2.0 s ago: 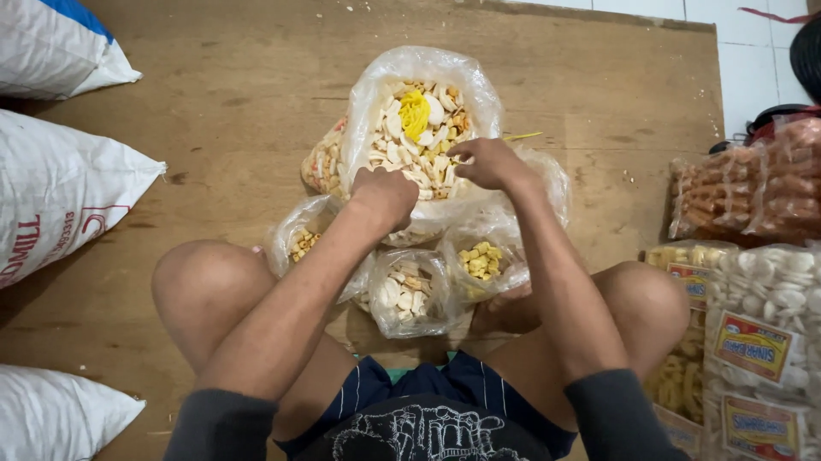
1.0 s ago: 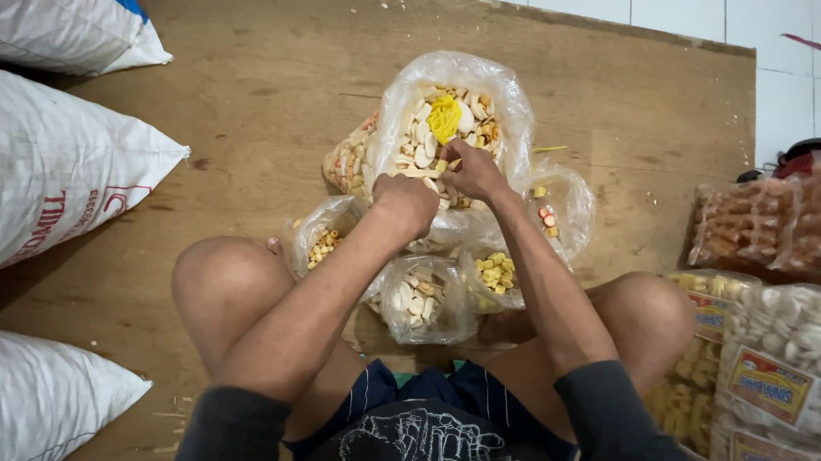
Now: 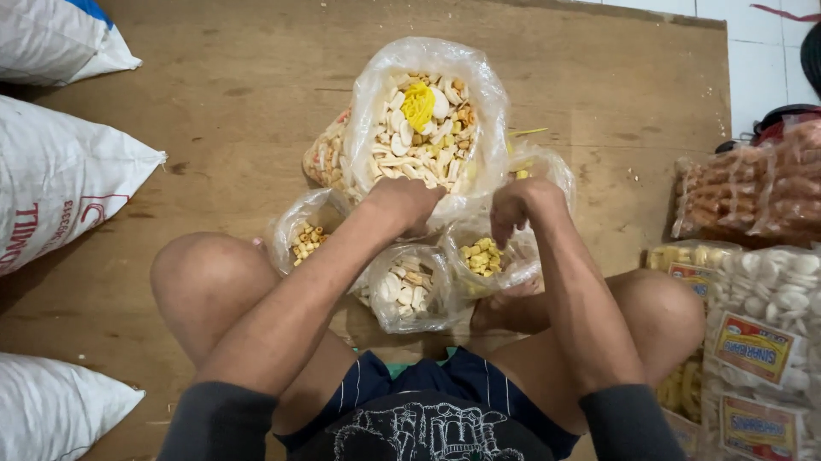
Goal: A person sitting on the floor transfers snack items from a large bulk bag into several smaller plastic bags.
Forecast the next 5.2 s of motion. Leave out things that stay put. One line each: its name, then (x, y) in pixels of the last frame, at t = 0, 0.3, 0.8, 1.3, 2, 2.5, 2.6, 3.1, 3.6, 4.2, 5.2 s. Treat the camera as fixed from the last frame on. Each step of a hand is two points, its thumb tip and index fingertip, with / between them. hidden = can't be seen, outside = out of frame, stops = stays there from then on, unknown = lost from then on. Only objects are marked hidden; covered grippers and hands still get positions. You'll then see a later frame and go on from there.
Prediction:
left hand: (424, 232)/(440, 200) (409, 221)/(412, 204) (407, 216)/(410, 203) (404, 206)/(407, 204) (400, 206)/(404, 197) (416, 221)/(434, 205) (416, 219)/(431, 204) (408, 221)/(415, 206) (409, 213)/(414, 206) stops
right hand: (502, 248)/(497, 240) (477, 187)/(482, 184) (430, 154)/(415, 132) (424, 150)/(424, 134) (423, 168)/(421, 143) (478, 222)/(479, 215) (491, 232)/(493, 222) (465, 168)/(462, 152) (444, 167)/(448, 137) (446, 160)/(447, 136) (441, 164)/(441, 152)

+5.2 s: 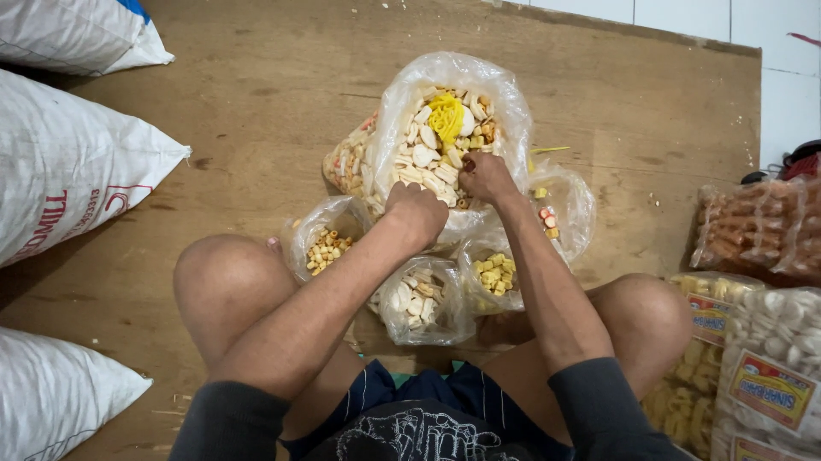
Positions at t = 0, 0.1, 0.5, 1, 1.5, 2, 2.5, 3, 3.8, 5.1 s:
left hand: (425, 225)/(430, 220) (425, 227)/(430, 220) (424, 228)/(428, 220) (451, 248)/(467, 204) (446, 243)/(454, 218) (433, 225)/(447, 191) (428, 224)/(443, 197) (424, 229)/(438, 191) (442, 239)/(454, 219) (434, 222)/(434, 223)
right hand: (461, 177)/(462, 165) (460, 181)/(464, 168) (458, 181)/(465, 167) (469, 210)/(473, 201) (505, 233)/(509, 220) (469, 183)/(470, 162) (460, 175)/(460, 168) (465, 180)/(474, 188) (514, 250)/(520, 228) (454, 166)/(449, 159)

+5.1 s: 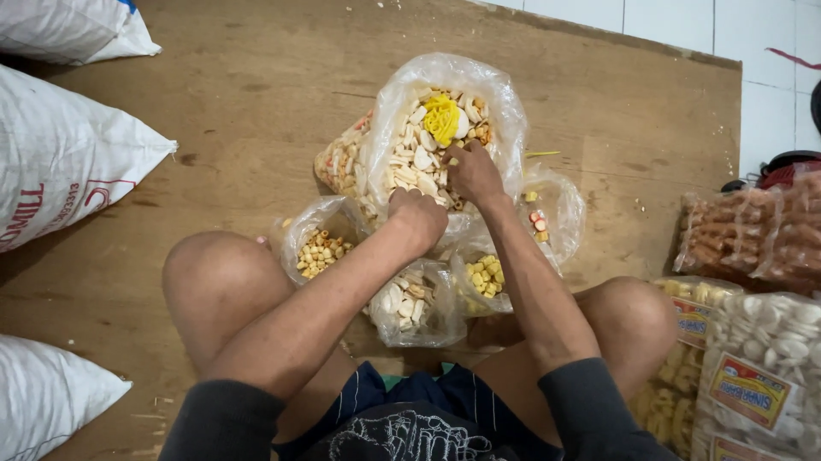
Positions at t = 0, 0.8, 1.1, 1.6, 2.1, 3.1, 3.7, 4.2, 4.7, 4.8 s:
left hand: (428, 225)/(428, 226) (424, 231)/(424, 228) (421, 235)/(425, 225) (443, 248)/(478, 216) (441, 236)/(440, 227) (437, 237)/(429, 229) (433, 233)/(430, 229) (446, 238)/(476, 212) (448, 249)/(483, 227) (450, 246)/(481, 224)
right hand: (448, 168)/(443, 162) (457, 175)/(455, 161) (460, 180)/(462, 162) (481, 233)/(484, 223) (492, 224)/(487, 207) (445, 178)/(449, 165) (453, 176)/(460, 170) (488, 225)/(480, 206) (524, 262)/(511, 239) (508, 240)/(500, 221)

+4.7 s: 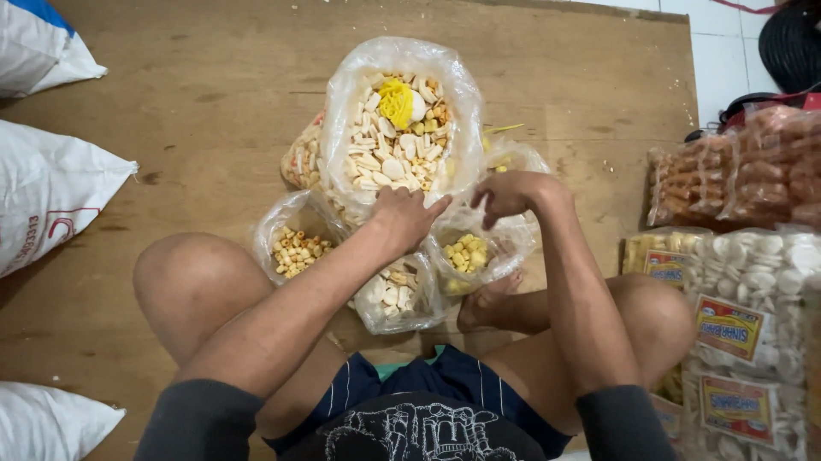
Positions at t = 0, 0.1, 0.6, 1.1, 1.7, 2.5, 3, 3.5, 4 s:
left hand: (414, 230)/(446, 203) (416, 226)/(444, 201) (410, 222)/(429, 204) (413, 213)/(419, 209) (406, 217)/(420, 207) (405, 225)/(415, 208) (400, 194)/(416, 165) (414, 227)/(408, 206) (418, 212)/(416, 224)
right hand: (486, 231)/(474, 212) (468, 212)/(460, 195) (422, 163)/(420, 131) (413, 145)/(421, 133) (410, 146)/(418, 127) (408, 151)/(411, 141) (420, 169)/(412, 160) (481, 190)/(483, 190) (404, 156)/(410, 126)

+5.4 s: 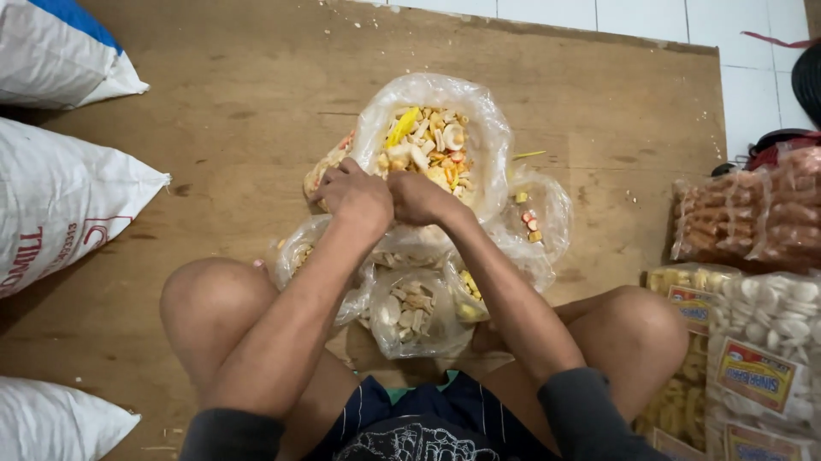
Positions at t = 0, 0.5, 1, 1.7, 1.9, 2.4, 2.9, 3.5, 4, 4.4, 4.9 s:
yellow coiled noodle cracker: (403, 127) (423, 142) stops
left hand: (376, 187)/(362, 187) (388, 211)/(386, 208) (389, 210)/(380, 214) (414, 211)/(419, 185) (441, 240)/(451, 220) (379, 270)/(383, 248) (338, 250)/(339, 254) (350, 258)/(354, 250) (376, 207)/(372, 197) (368, 231)/(361, 222) (354, 248)/(356, 243)
right hand: (389, 212)/(376, 195) (388, 208)/(385, 199) (453, 173)/(442, 158) (471, 184)/(467, 162) (473, 228)/(474, 206) (375, 246)/(382, 229) (414, 208)/(408, 189) (422, 202)/(419, 193) (391, 200)/(387, 204) (395, 189)/(391, 189) (404, 203)/(391, 187)

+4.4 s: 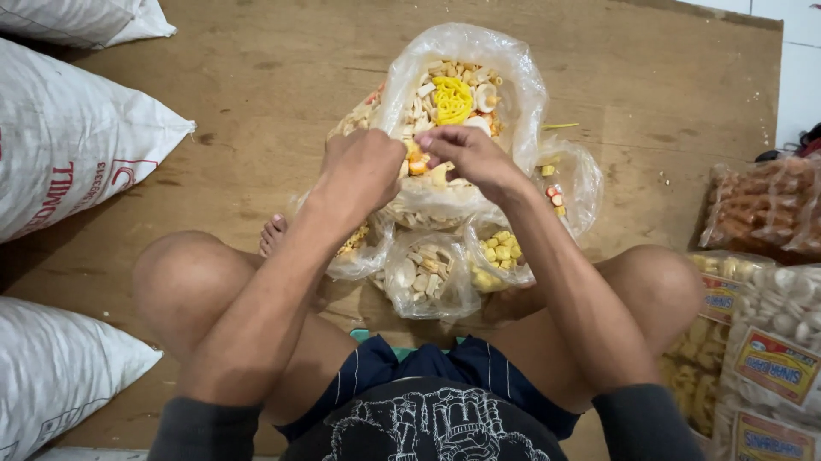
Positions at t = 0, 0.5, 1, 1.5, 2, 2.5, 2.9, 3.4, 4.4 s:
small orange snack piece: (417, 168) (417, 168) (448, 152) (564, 180) hidden hidden hidden hidden hidden
left hand: (390, 185)/(384, 176) (375, 202)/(377, 198) (424, 193)/(427, 154) (509, 234)/(536, 195) (484, 177)/(496, 131) (437, 164)/(455, 116) (431, 156)/(448, 121) (483, 173)/(514, 154) (422, 203)/(424, 201)
right hand: (423, 140)/(418, 141) (428, 161)/(416, 144) (451, 160)/(450, 152) (567, 189)/(570, 184) (570, 177)/(569, 162) (434, 176)/(428, 172) (429, 178)/(427, 178) (527, 164)/(535, 153) (500, 111)/(510, 101)

